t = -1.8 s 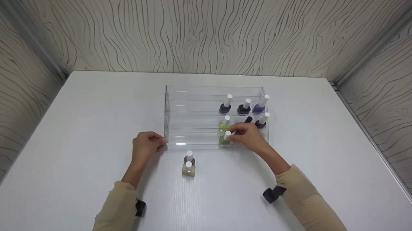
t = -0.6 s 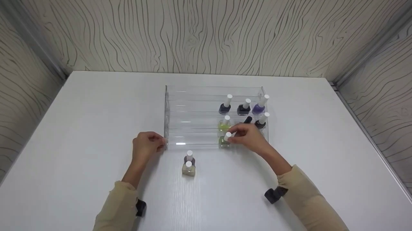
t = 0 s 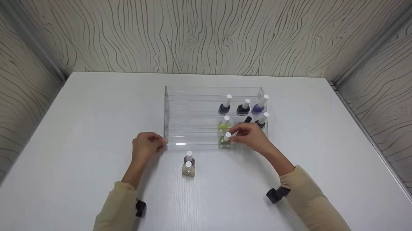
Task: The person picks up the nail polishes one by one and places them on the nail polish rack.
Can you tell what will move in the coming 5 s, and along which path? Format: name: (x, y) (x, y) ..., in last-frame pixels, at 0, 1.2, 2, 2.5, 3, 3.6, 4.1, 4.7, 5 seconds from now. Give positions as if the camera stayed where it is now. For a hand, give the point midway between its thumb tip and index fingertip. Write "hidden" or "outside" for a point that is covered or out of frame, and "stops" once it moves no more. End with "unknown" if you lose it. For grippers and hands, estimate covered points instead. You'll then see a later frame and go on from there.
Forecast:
right hand: (234, 142) (233, 135) (214, 145) (203, 156) (195, 162) (196, 163) (200, 163) stops

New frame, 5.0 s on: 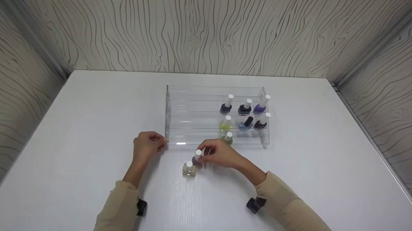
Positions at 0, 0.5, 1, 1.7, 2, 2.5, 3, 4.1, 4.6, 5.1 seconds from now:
mauve nail polish bottle: (198, 158) (198, 158) (200, 156) (214, 141) (227, 134) (244, 130) (251, 132) (249, 136) stops
right hand: (203, 162) (203, 163) (205, 162) (220, 145) (232, 139) (250, 134) (257, 134) (254, 140) stops

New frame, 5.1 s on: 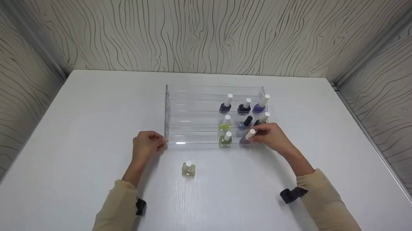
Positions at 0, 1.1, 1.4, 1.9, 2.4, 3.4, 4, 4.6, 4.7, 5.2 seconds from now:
right hand: (254, 141) (259, 141) (262, 143) (256, 150) (241, 157) (212, 165) (197, 170) stops

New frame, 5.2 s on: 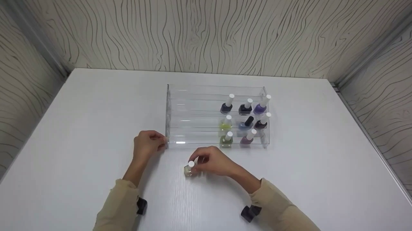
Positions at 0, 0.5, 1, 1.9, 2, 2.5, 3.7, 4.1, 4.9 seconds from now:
pale cream nail polish bottle: (190, 169) (190, 169) (195, 165) (228, 139) (234, 135) (257, 127) (266, 133) (262, 135) (261, 137)
right hand: (196, 172) (197, 171) (202, 167) (236, 142) (242, 139) (266, 129) (274, 134) (270, 138) (269, 141)

